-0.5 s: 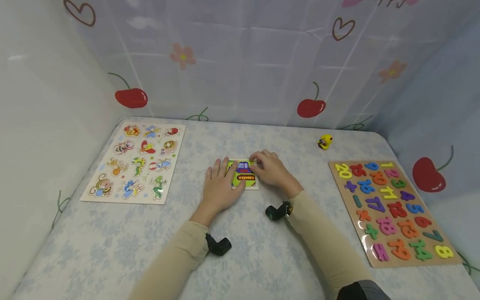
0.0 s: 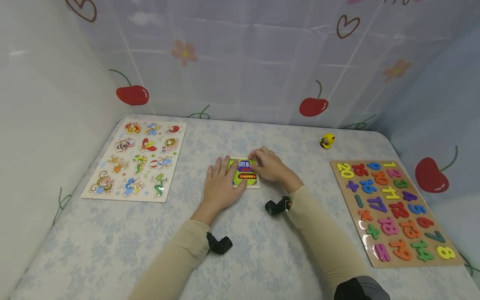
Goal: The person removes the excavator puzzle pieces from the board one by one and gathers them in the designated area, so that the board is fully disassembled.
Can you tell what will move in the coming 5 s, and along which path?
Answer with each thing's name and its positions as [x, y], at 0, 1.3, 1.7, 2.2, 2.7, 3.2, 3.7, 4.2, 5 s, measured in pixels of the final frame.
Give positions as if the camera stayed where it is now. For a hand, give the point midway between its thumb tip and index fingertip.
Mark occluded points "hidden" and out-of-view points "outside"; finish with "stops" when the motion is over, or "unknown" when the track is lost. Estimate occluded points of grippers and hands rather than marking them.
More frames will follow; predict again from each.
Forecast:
green jigsaw corner piece with red track: [252, 182] [252, 182] [252, 182] [252, 181] [252, 181] [251, 180] [252, 181] [254, 179] [295, 178]
right hand: [252, 163] [253, 181] [255, 182] [255, 181] [255, 182] [255, 180] [255, 180] [255, 178] [297, 172]

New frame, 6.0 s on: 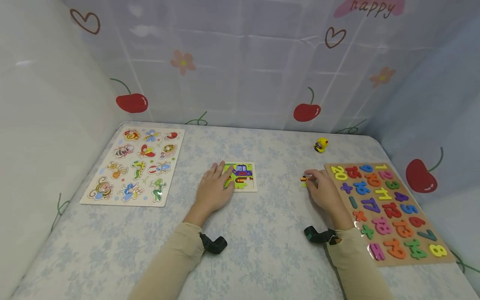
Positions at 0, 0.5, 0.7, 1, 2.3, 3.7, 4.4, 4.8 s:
right hand: [308, 176] [291, 174] [272, 177] [254, 181] [245, 184] [242, 182] stops

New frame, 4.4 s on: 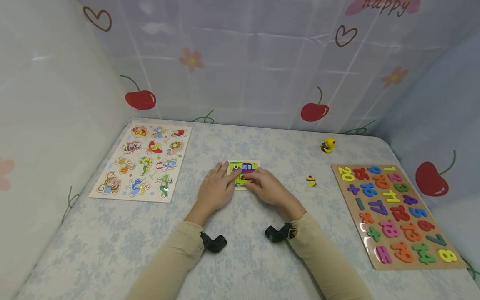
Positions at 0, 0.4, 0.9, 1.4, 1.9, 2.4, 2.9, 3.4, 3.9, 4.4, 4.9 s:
green jigsaw edge piece with track end: [243, 182] [243, 182] [243, 183] [244, 183] [246, 185] [270, 179] [288, 176] stops
right hand: [246, 180] [246, 180] [247, 182] [247, 182] [249, 184] [275, 177] [293, 174] [292, 175] [280, 173] [252, 179] [240, 182]

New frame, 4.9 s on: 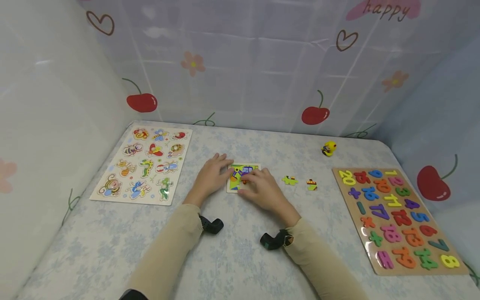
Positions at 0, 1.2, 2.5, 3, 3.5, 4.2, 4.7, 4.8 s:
green jigsaw corner piece with bucket: [234, 185] [234, 185] [234, 188] [235, 186] [263, 177] [272, 173] stops
right hand: [241, 185] [239, 186] [235, 189] [237, 187] [264, 176] [274, 172] stops

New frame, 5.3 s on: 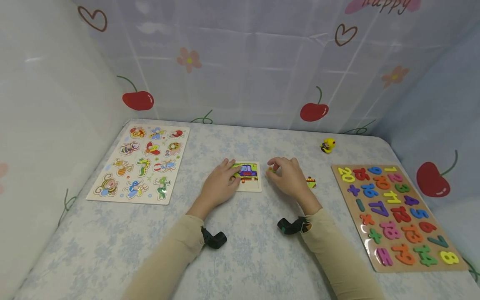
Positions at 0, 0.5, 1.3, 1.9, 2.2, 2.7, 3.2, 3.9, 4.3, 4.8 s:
green jigsaw corner piece with purple cab: [253, 167] [253, 167] [253, 170] [254, 171] [255, 171] [255, 167] [290, 154] [305, 154] stops
right hand: [269, 169] [267, 168] [255, 168] [255, 172] [256, 171] [258, 165] [293, 152] [308, 153] [307, 156] [307, 158]

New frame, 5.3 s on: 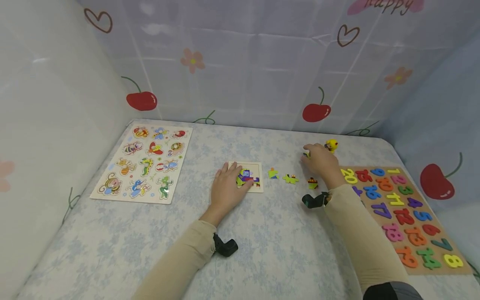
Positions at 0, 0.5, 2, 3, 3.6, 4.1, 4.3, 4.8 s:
green jigsaw edge piece with blue window: [246, 172] [246, 172] [246, 171] [254, 164] [287, 151] stops
right hand: [304, 155] [278, 159] [249, 172] [261, 164] [294, 152] [294, 153] [295, 154] [292, 151]

